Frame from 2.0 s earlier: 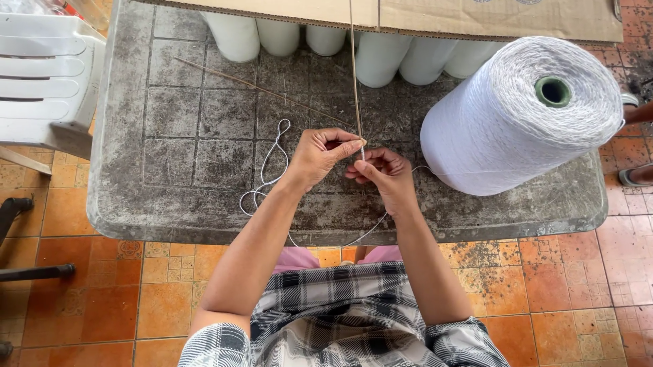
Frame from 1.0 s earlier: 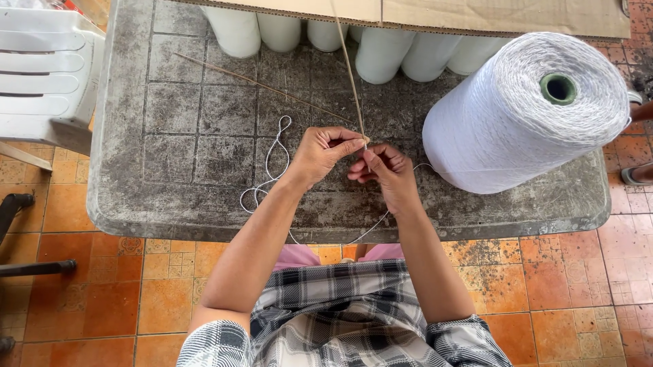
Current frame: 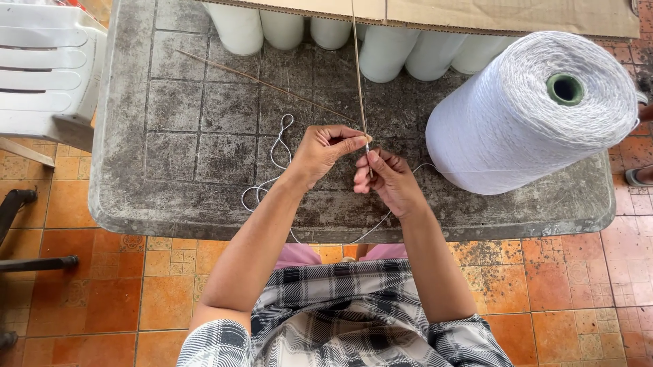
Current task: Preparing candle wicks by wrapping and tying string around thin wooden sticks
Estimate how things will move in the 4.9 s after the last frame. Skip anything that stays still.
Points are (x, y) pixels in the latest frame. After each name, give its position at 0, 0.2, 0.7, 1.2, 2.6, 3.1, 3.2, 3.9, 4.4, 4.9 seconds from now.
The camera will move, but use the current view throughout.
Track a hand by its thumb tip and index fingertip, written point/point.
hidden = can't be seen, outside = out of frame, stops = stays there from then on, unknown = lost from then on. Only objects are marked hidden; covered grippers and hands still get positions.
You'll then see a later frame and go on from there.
thin wooden stick: (360, 90) (362, 90) (364, 90) (358, 92) (355, 93) (350, 94) (350, 94) (344, 95) (347, 96) (353, 98)

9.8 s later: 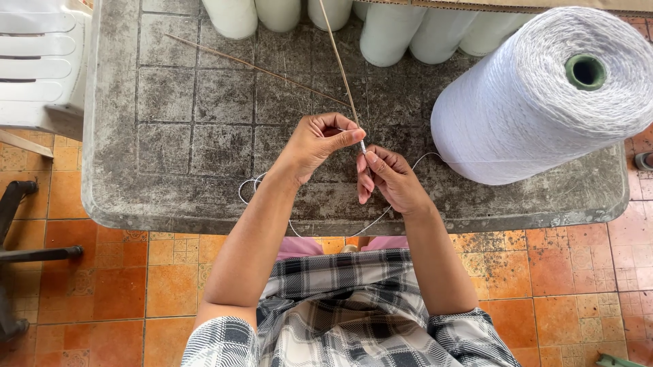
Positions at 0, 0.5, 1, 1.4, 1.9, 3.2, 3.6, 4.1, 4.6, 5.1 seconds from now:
thin wooden stick: (348, 90) (348, 90) (355, 91) (351, 90) (347, 90) (367, 95) (376, 98) (366, 99) stops
right hand: (370, 154)/(357, 168) (372, 154)/(360, 170) (372, 155)/(360, 174) (369, 157)/(359, 176) (374, 155)/(366, 176) (355, 152)/(364, 152) (362, 150)/(358, 152) (359, 156)/(359, 157) (357, 158)/(352, 152) (369, 152)/(357, 158)

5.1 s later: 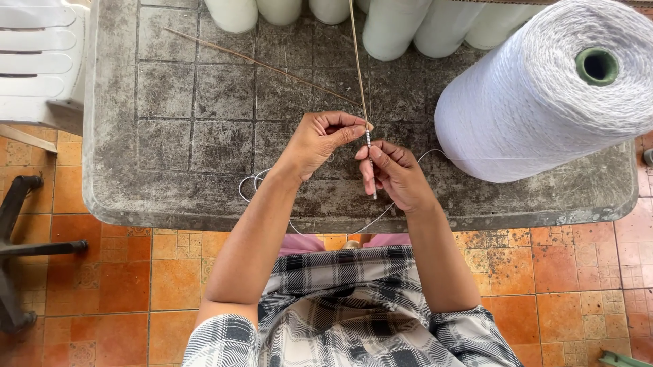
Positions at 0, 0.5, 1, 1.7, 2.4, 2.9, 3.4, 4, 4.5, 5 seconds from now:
thin wooden stick: (363, 96) (365, 98) (366, 98) (360, 100) (359, 100) (352, 99) (347, 100) (348, 100) (365, 100) (370, 87)
left hand: (366, 127)/(367, 121) (368, 129)/(369, 123) (368, 131)/(369, 125) (367, 127)/(366, 122) (367, 122)/(369, 122) (366, 134)/(359, 132) stops
right hand: (371, 149)/(358, 155) (368, 149)/(361, 157) (365, 150)/(372, 151) (370, 147)/(360, 154) (368, 149)/(355, 160) (365, 156)/(356, 169) (369, 155)/(359, 170) (364, 155)/(356, 169) (360, 152)/(362, 155) (367, 146)/(362, 151)

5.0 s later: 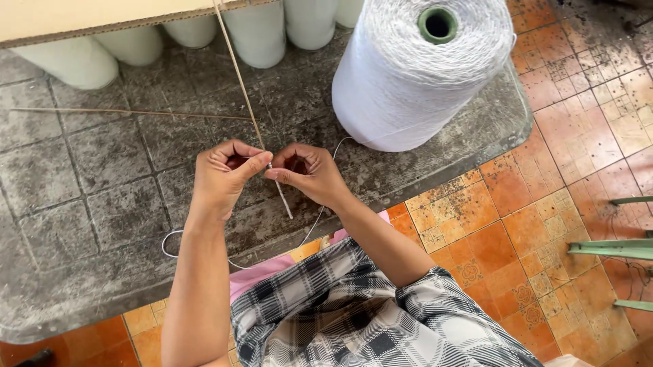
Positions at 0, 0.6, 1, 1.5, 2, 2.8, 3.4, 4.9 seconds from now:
thin wooden stick: (249, 107) (245, 109) (240, 108) (237, 109) (244, 123) (235, 124) stops
left hand: (273, 153)/(263, 151) (270, 148)/(264, 146) (265, 148)/(260, 144) (267, 147)/(262, 143) (262, 145)/(259, 141) (253, 155)/(257, 140) (253, 152)/(258, 144) (257, 144)/(260, 143)
right hand: (268, 166)/(268, 171) (275, 165)/(267, 176) (275, 161)/(272, 172) (274, 168)/(277, 166) (274, 164)/(267, 178) (276, 163)/(273, 182) (278, 163)/(279, 185) (278, 161)/(272, 180)

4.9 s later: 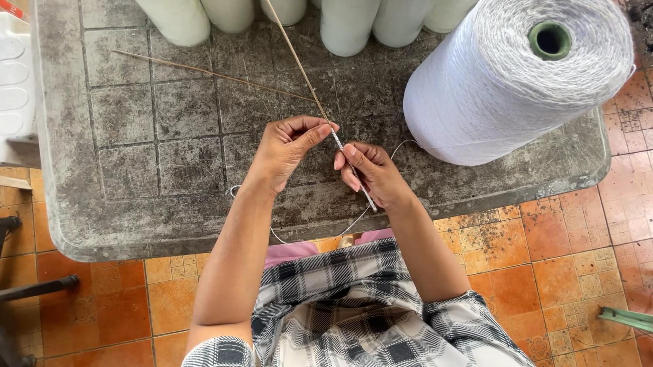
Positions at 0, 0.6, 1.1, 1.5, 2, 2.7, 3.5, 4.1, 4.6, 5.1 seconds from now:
thin wooden stick: (318, 104) (327, 99) (319, 101) (311, 100) (321, 110) (302, 81) (280, 81) (319, 111) (331, 111) (332, 112)
left hand: (335, 123)/(336, 123) (341, 129)/(340, 129) (340, 136)/(333, 136) (337, 133)/(329, 133) (331, 135)/(336, 127) (331, 134)/(325, 133) (326, 134)/(316, 134) (327, 131)/(330, 127) (341, 135)/(337, 130) (338, 137)/(341, 141)
right hand: (345, 145)/(334, 163) (336, 151)/(330, 150) (338, 150)/(326, 163) (336, 151)/(328, 168) (343, 152)/(336, 168) (341, 156)/(337, 174) (339, 156)/(333, 175) (337, 160)/(333, 176) (343, 147)/(350, 146) (345, 144)/(355, 157)

